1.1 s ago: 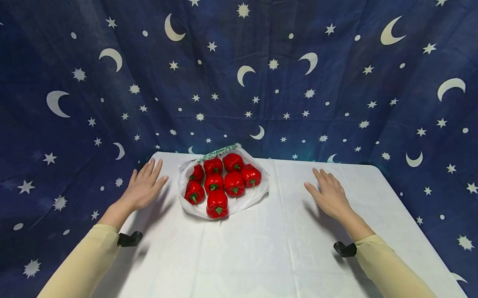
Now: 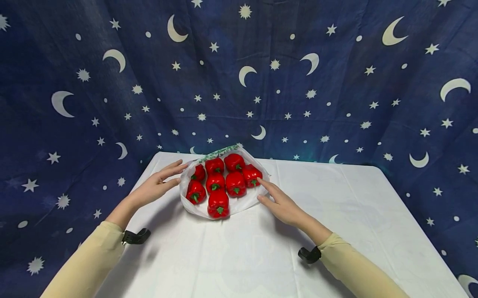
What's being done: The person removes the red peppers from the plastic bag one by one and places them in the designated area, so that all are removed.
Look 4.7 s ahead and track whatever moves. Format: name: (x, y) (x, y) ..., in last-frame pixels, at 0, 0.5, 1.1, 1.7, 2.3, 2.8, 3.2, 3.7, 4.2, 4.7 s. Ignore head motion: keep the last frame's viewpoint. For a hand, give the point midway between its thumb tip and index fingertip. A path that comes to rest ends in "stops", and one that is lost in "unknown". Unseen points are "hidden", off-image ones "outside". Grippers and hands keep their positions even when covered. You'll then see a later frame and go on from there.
red bell pepper: (218, 204) (218, 204) (218, 204) (217, 204) (215, 204) (216, 205) (215, 205) (214, 208) (222, 202) (257, 185)
right hand: (259, 188) (237, 194) (226, 200) (222, 199) (219, 198) (216, 196) (214, 196) (214, 199) (223, 195) (262, 178)

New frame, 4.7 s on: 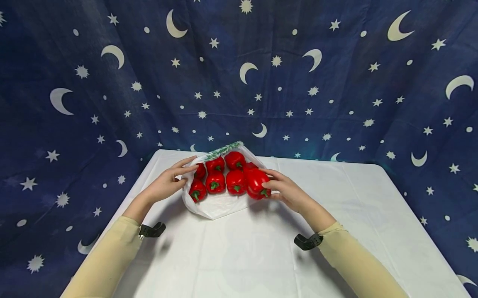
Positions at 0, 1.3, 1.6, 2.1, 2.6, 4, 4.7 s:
red bell pepper: (258, 184) (299, 168) (297, 170) (291, 170) stops
right hand: (262, 177) (305, 162) (303, 163) (296, 163) (297, 163) (309, 153) (285, 158)

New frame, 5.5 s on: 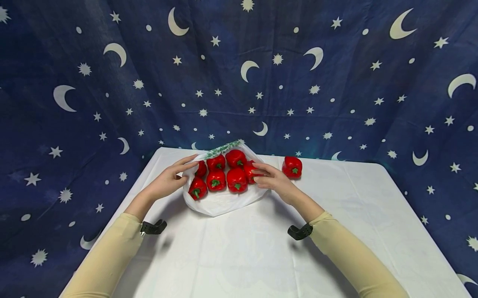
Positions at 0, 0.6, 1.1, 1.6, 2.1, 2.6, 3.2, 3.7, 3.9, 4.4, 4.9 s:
red bell pepper: (237, 180) (237, 180) (237, 181) (237, 185) (238, 188) (237, 189) (237, 191) (237, 191) (237, 191) (241, 189) (259, 188)
right hand: (256, 172) (242, 181) (238, 182) (240, 185) (241, 187) (239, 182) (240, 184) (238, 184) (239, 184) (243, 182) (262, 181)

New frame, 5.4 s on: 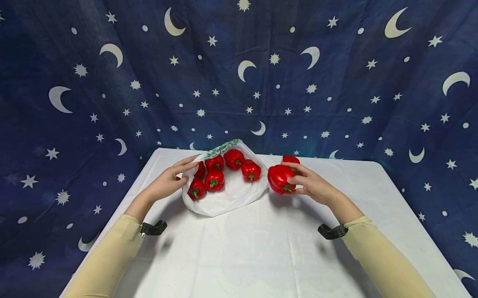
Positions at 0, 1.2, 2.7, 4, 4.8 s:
red bell pepper: (282, 180) (316, 164) (316, 168) stops
right hand: (286, 174) (323, 156) (322, 161) (330, 160) (326, 148)

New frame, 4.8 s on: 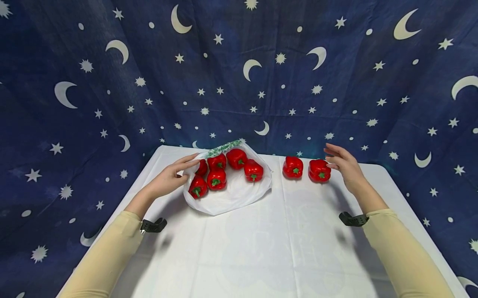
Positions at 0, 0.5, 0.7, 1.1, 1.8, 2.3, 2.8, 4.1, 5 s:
right hand: (330, 150) (297, 157) (281, 162) (250, 175) (225, 175) (222, 172) (219, 171) (221, 177) (220, 178)

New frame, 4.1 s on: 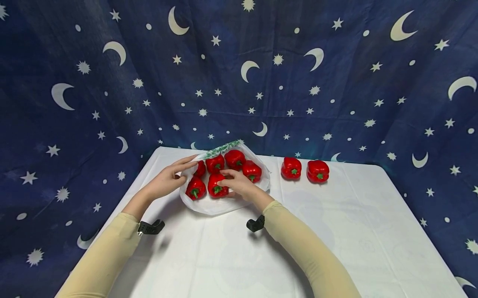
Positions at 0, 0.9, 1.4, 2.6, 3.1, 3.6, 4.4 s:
red bell pepper: (218, 185) (218, 186) (221, 185) (266, 180) (297, 176) (325, 171) (346, 171)
right hand: (219, 178) (219, 179) (221, 179) (269, 174) (303, 170) (333, 164) (352, 163)

